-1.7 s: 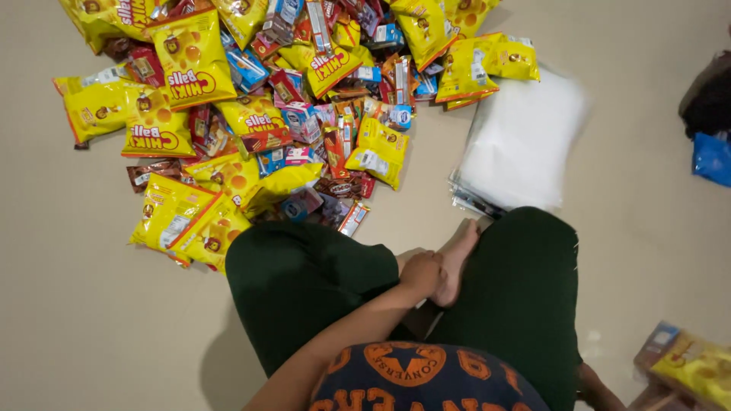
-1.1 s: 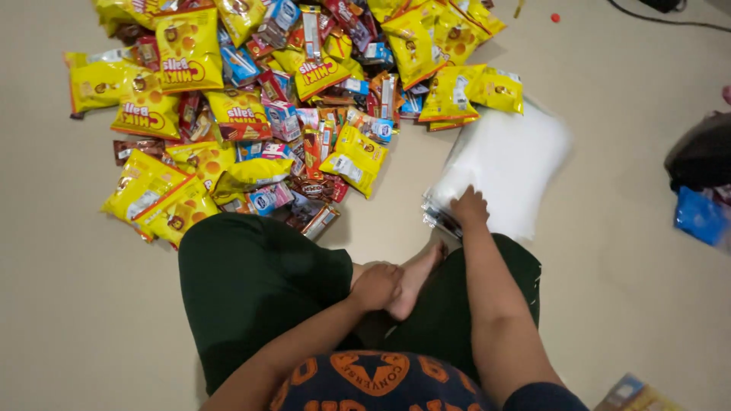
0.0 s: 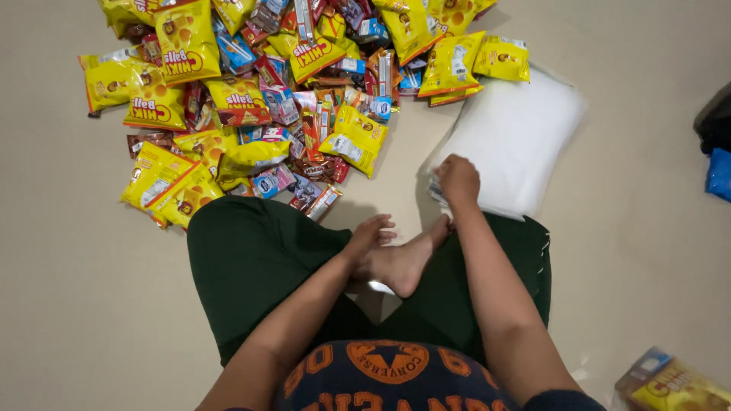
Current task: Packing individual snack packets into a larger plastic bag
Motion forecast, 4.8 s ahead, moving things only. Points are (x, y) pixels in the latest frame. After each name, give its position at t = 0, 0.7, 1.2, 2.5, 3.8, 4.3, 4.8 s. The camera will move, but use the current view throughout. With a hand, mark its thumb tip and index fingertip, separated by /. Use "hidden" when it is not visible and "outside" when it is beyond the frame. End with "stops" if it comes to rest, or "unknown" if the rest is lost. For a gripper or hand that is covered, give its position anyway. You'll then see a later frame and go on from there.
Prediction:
clear plastic bag: (508, 143) (531, 144) (378, 246) (362, 185) (384, 204) (367, 197) (372, 190)
left hand: (387, 219)/(391, 215) (388, 227)/(392, 219) (369, 209)/(370, 192) (311, 175)/(321, 166) (372, 239)/(347, 185) (324, 198)/(310, 168) (337, 164)/(335, 152)
right hand: (440, 170)/(441, 170) (541, 155)/(535, 153) (330, 319)/(341, 317) (346, 221)/(345, 215) (355, 220)/(356, 208) (390, 193)/(391, 195) (376, 127)/(374, 129)

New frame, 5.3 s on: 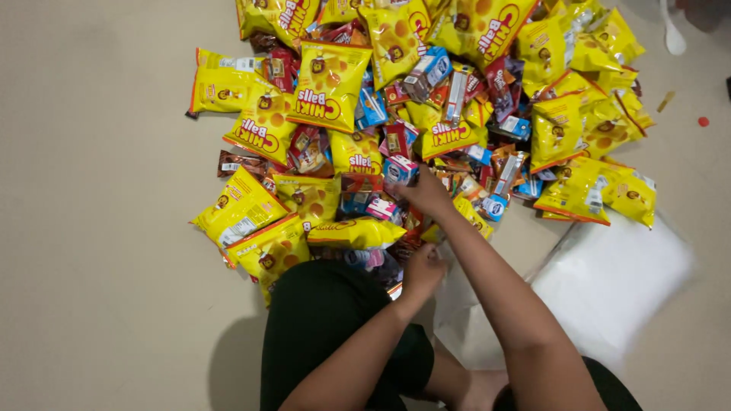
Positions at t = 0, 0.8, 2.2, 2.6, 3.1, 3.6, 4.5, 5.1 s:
clear plastic bag: (468, 314) (474, 336) (467, 317) (474, 315) (495, 348) (573, 382) (559, 358) (549, 358)
blue and pink milk carton: (401, 172) (483, 319) (445, 323) (441, 322) (474, 354) (531, 383) hidden hidden
left hand: (441, 264)/(442, 252) (448, 305)/(450, 283) (440, 339)/(425, 330) (440, 338)/(435, 347) (471, 349)/(466, 362) (523, 393)/(510, 410) (558, 291)/(555, 281) (557, 294)/(560, 282)
right hand: (388, 187)/(413, 173) (489, 322)/(501, 318) (458, 316)/(474, 301) (454, 314)/(452, 312) (536, 317)/(528, 317) (642, 348)/(628, 352) (644, 395)/(652, 394) (596, 378)/(592, 369)

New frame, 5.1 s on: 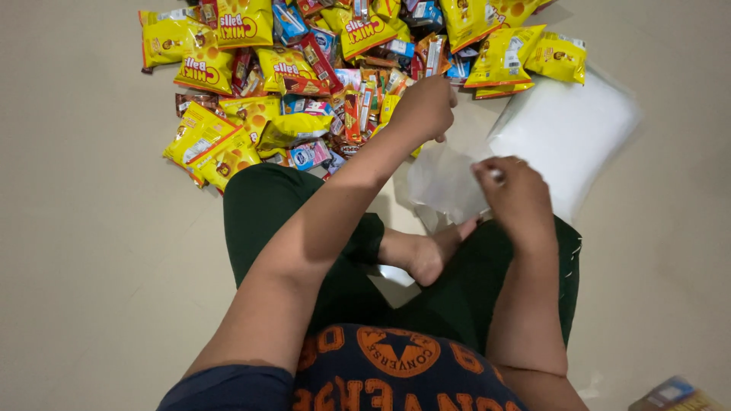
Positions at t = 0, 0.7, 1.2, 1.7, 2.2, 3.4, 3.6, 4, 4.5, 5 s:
clear plastic bag: (448, 174) (453, 173) (468, 161) (473, 152) (498, 137) (481, 158) (473, 162) (471, 150) (425, 205) (427, 183)
orange and silver wafer bar: hidden hidden hidden (361, 178) (391, 135) (493, 174) (505, 192) (466, 193) (416, 195) (409, 193)
left hand: (443, 116)/(450, 110) (450, 119)/(455, 114) (434, 113)/(454, 102) (355, 176)/(354, 167) (403, 135)/(401, 118) (444, 160)/(458, 115) (440, 155)/(447, 113) (438, 154)/(437, 111) (392, 245)/(403, 192) (385, 163)/(395, 155)
right hand: (476, 169)/(480, 169) (496, 186)/(487, 182) (528, 192)/(526, 150) (498, 207)/(515, 150) (561, 151)/(588, 125) (504, 173)/(502, 160) (511, 196)/(504, 181) (533, 169)/(514, 144) (485, 216)/(446, 196) (492, 199)/(459, 175)

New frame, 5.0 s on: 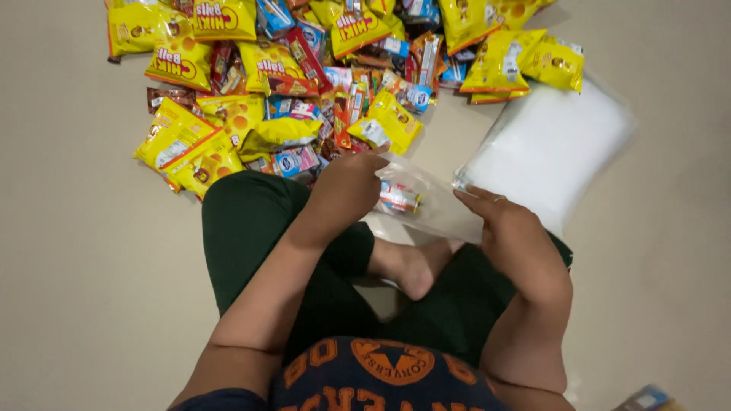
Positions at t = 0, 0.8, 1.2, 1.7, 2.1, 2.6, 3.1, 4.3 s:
clear plastic bag: (423, 200) (425, 172) (409, 156) (398, 149) (416, 164) (416, 180) (412, 201) (404, 224)
blue and pink milk carton: (392, 194) hidden hidden hidden hidden (379, 169) (376, 173) hidden
orange and silver wafer bar: (401, 203) (384, 154) hidden hidden hidden (383, 176) (379, 181) (383, 190)
dark red snack packet: hidden hidden hidden (419, 66) (425, 70) (459, 168) (382, 204) (376, 209)
left hand: (377, 177)/(389, 168) (360, 178)/(389, 142) (369, 165)/(389, 129) (361, 176)/(392, 134) (365, 181)/(388, 138) (366, 182)/(372, 143) (357, 221)/(365, 172) (359, 238)/(371, 180)
right hand: (490, 220)/(456, 193) (484, 121)/(476, 108) (434, 93)/(428, 86) (407, 83)/(429, 79) (440, 80)/(443, 77) (503, 181)/(517, 175) (408, 204)/(396, 204) (456, 227)/(449, 211)

